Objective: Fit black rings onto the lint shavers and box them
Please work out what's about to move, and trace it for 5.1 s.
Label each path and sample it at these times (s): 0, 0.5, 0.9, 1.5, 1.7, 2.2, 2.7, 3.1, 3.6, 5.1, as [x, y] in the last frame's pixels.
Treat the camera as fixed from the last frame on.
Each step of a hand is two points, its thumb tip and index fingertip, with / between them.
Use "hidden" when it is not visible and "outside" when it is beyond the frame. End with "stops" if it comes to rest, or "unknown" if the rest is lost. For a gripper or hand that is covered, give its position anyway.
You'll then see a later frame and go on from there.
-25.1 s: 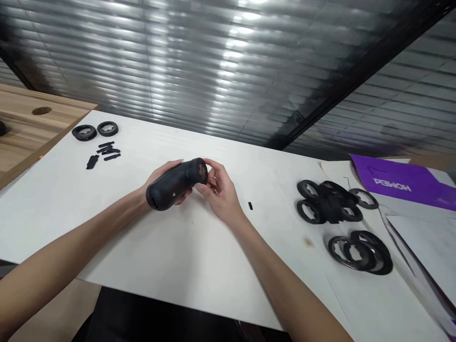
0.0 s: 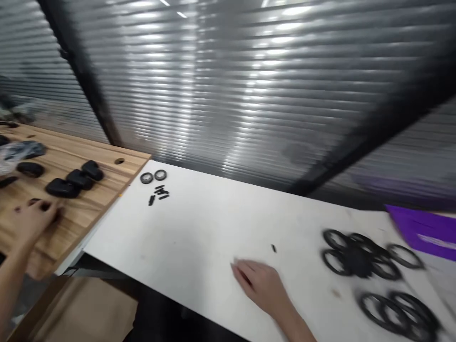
black lint shaver: hidden hidden hidden [225, 191] [234, 194] [241, 197] [237, 195] [217, 184] [226, 187] [229, 188]
translucent dark lint container: hidden hidden hidden hidden hidden hidden [237, 216] [242, 207] [253, 205] [256, 207]
right hand: [236, 270]/[236, 276] [244, 260]/[249, 280] [334, 269]/[325, 272] [233, 199]/[227, 203] [235, 201]/[231, 209] [238, 201]/[240, 211] [237, 201]/[234, 208] [250, 199]/[236, 198] [257, 198]/[243, 196] [263, 198]/[243, 194]

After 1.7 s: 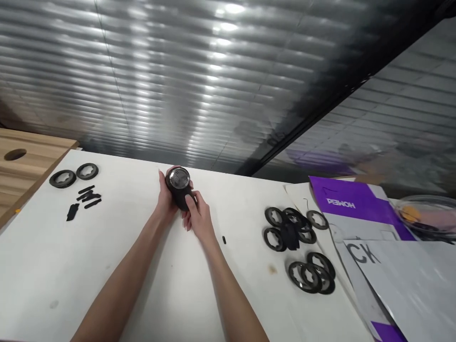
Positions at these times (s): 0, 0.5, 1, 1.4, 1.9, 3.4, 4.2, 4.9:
black lint shaver: [180, 188] [187, 192] [182, 190] [159, 177] [170, 180] [173, 181] [168, 180] [169, 179]
translucent dark lint container: hidden hidden [188, 209] [193, 199] [205, 194] [208, 195] [207, 205] [206, 199]
left hand: [157, 166]/[181, 173] [165, 165]/[186, 171] [151, 163]/[181, 171] [127, 164]/[162, 167] [141, 160]/[172, 169] [145, 158]/[176, 171] [141, 160]/[169, 167] [139, 161]/[169, 166]
right hand: [185, 193]/[184, 200] [188, 192]/[193, 201] [186, 193]/[186, 199] [199, 190]/[188, 187] [207, 186]/[194, 185] [214, 185]/[196, 181] [219, 190]/[193, 182] [209, 185]/[201, 196]

